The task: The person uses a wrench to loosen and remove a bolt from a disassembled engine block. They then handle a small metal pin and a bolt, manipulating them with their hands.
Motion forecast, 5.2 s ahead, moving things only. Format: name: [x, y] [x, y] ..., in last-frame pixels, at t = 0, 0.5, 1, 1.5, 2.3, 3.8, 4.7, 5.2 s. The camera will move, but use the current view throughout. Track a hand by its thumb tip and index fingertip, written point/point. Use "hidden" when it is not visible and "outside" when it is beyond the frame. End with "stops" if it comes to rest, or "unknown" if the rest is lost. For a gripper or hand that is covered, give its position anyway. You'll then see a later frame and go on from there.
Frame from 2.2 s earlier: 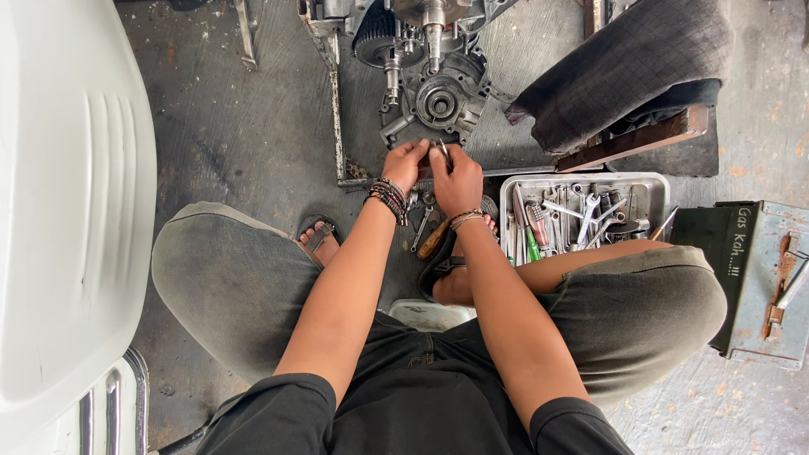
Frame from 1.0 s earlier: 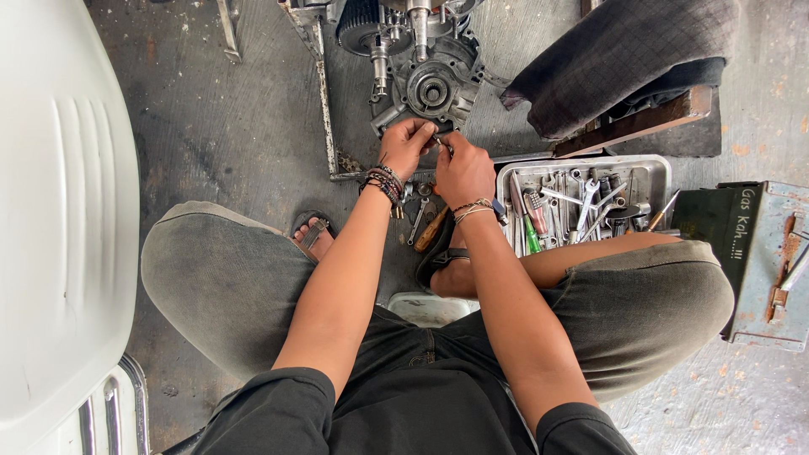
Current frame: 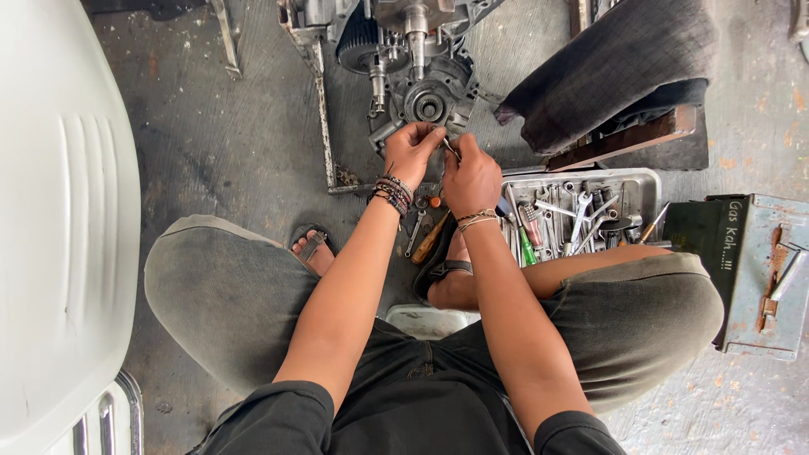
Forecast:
blue-handled screwdriver: [454, 153] [475, 133] [481, 137] [479, 134] [476, 126] [478, 127] [464, 122] [468, 112]
small hollow metal dowel pin: [444, 139] [467, 110] [462, 106] [461, 111] [451, 105] [445, 98] [453, 103] [443, 90]
left hand: [443, 128]/[442, 134] [470, 114]/[481, 103] [476, 112]/[466, 108] [461, 107]/[459, 105] [439, 92]/[446, 89] [437, 94]/[450, 84] [448, 94]/[457, 94] [436, 87]/[448, 75]
right hand: [450, 154]/[454, 151] [468, 126]/[470, 129] [469, 125]/[469, 129] [466, 120]/[463, 118] [474, 119]/[469, 119] [478, 126]/[475, 119] [468, 126]/[467, 122] [472, 119]/[471, 113]

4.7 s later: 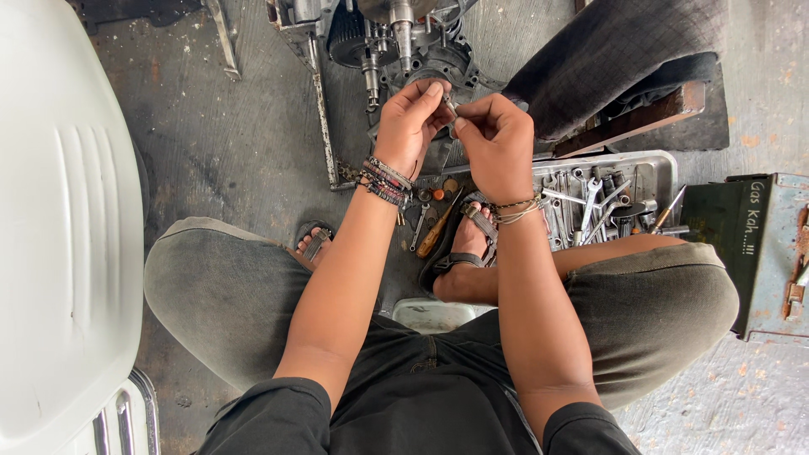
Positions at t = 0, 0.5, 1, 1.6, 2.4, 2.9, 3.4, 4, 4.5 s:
blue-handled screwdriver: [455, 118] [458, 107] [462, 113] [473, 115] [470, 122] [467, 122] [460, 116] [459, 115] [472, 117]
small hollow metal dowel pin: [445, 97] [434, 84] [440, 88] [451, 98] [452, 103] [450, 102] [449, 102] [450, 103] [434, 100]
left hand: [438, 89]/[448, 88] [426, 82]/[438, 68] [434, 89]/[447, 74] [441, 89]/[451, 83] [449, 99]/[453, 85] [447, 94]/[448, 82] [446, 92]/[443, 87] [445, 92]/[439, 89] [427, 87]/[423, 89]
right hand: [460, 121]/[458, 116] [463, 114]/[461, 107] [468, 117]/[466, 112] [474, 113]/[466, 109] [470, 120]/[468, 113] [464, 117]/[460, 114] [462, 117]/[461, 111] [467, 119]/[462, 112] [478, 121]/[473, 113]

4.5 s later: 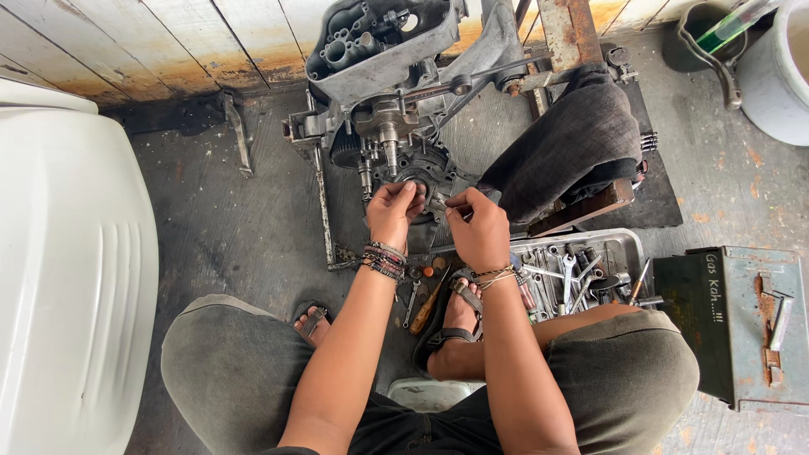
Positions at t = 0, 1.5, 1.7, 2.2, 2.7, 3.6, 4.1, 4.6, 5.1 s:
blue-handled screwdriver: [450, 207] [446, 208] [445, 209] [449, 211] [440, 212] [439, 214] [431, 208] [430, 210] [436, 206]
left hand: [412, 183]/[410, 185] [426, 190]/[427, 182] [428, 192]/[430, 184] [413, 186]/[411, 177] [414, 186]/[417, 179] [425, 191]/[427, 185] [422, 182]/[423, 188] [419, 181]/[418, 189] [423, 184]/[425, 183]
right hand: [455, 210]/[450, 204] [452, 209]/[449, 204] [448, 210]/[445, 206] [453, 216]/[451, 210] [446, 212]/[441, 206] [449, 216]/[442, 212] [435, 211]/[433, 207] [435, 213]/[432, 209] [440, 209]/[439, 204]

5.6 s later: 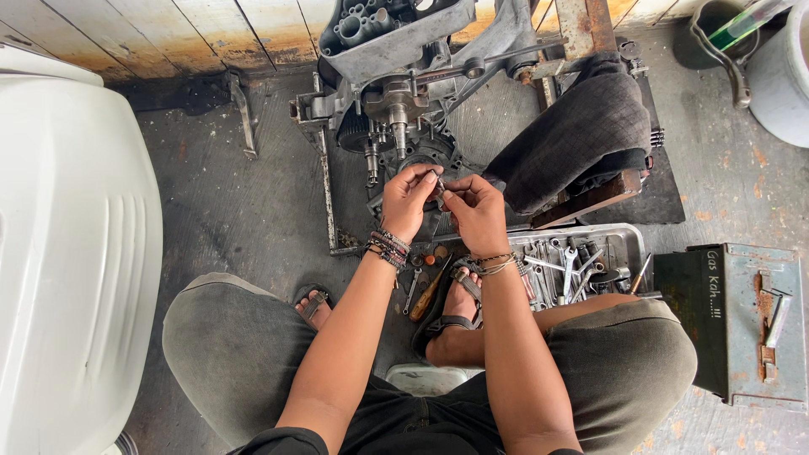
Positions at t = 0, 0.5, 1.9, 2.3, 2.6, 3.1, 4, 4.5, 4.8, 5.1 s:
blue-handled screwdriver: [444, 190] [440, 190] [441, 189] [444, 189] [451, 186] [450, 175] [460, 170] stops
small hollow metal dowel pin: [437, 178] [430, 176] [435, 178] [441, 182] [421, 168] [427, 166] [440, 164] [449, 163] stops
left hand: [432, 172]/[437, 164] [425, 170]/[437, 164] [427, 167]/[437, 157] [440, 170]/[441, 170] [412, 159]/[421, 155] [421, 158]/[431, 152] [430, 154]/[442, 143] [438, 155]/[452, 149] stops
right hand: [447, 192]/[446, 187] [444, 191]/[443, 185] [446, 188]/[445, 184] [449, 191]/[447, 186] [457, 188]/[454, 182] [455, 178]/[455, 175] [464, 176]/[468, 171] [473, 175]/[477, 172] stops

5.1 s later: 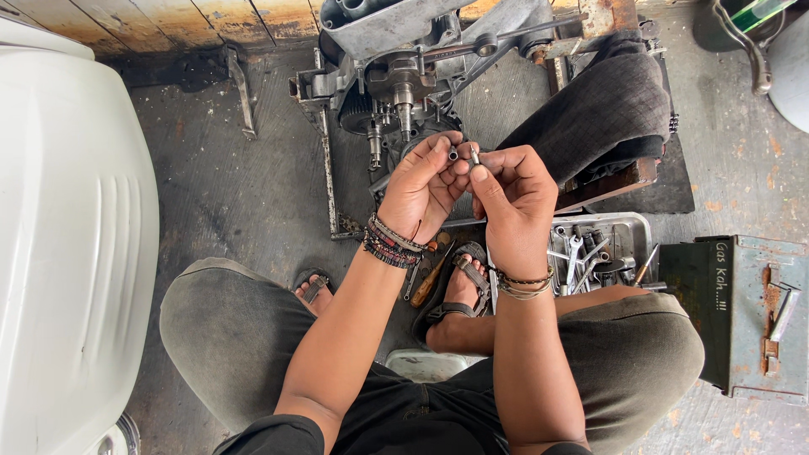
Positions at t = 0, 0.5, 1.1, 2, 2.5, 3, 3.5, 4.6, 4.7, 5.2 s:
blue-handled screwdriver: [475, 159] [475, 158] [459, 170] [454, 171] [452, 168] [444, 167] [446, 165] [452, 161] [453, 161] [466, 168]
small hollow metal dowel pin: [453, 155] [456, 151] [436, 140] [439, 146] [442, 148] [438, 152] [439, 158] [446, 152] stops
left hand: [443, 144]/[458, 137] [446, 142]/[459, 135] [424, 136]/[433, 123] [434, 139]/[441, 123] [443, 153]/[446, 136] [436, 156]/[437, 146] [440, 152]/[437, 152] [446, 148]/[450, 137] [444, 152]/[445, 139] [445, 151]/[444, 141]
right hand: [480, 168]/[484, 162] [480, 165]/[485, 161] [467, 176]/[460, 160] [466, 170]/[452, 157] [459, 178]/[454, 165] [449, 172]/[449, 167] [447, 169]/[448, 165] [452, 162]/[457, 160] stops

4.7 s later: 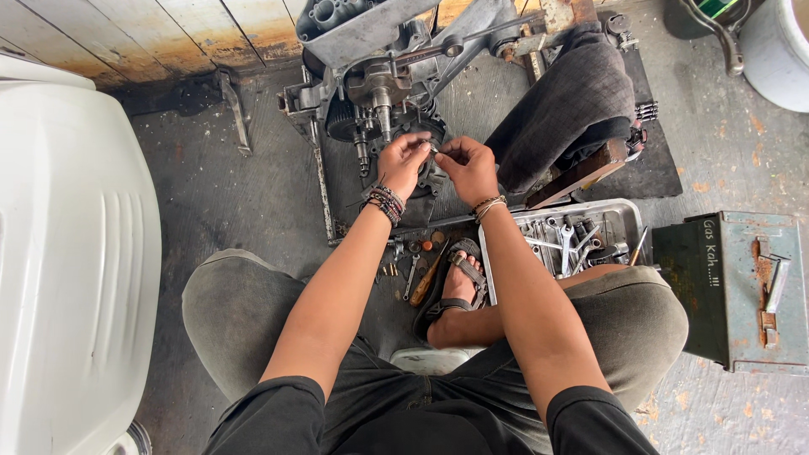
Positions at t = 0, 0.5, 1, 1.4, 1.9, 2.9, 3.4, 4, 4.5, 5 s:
blue-handled screwdriver: [437, 152] [450, 157] [443, 145] [450, 142] [447, 145] [443, 157] [440, 154] [441, 148] [451, 148] [469, 165]
small hollow metal dowel pin: [430, 144] [431, 147] [430, 136] [431, 136] [432, 140] [432, 151] [430, 143] [432, 136] [436, 130] [461, 122]
left hand: [428, 145]/[428, 132] [429, 143]/[427, 134] [435, 140]/[433, 130] [434, 136]/[439, 125] [431, 142]/[438, 132] [429, 150]/[437, 141] [431, 143]/[427, 133] [432, 140]/[433, 127] [434, 134]/[435, 125] [458, 126]/[466, 118]
right hand: [437, 154]/[441, 151] [440, 153]/[443, 150] [438, 147]/[442, 144] [453, 147]/[457, 141] [449, 147]/[449, 142] [448, 157]/[446, 154] [444, 156]/[443, 155] [444, 152]/[446, 153] [455, 153]/[456, 155] [468, 117]/[475, 139]

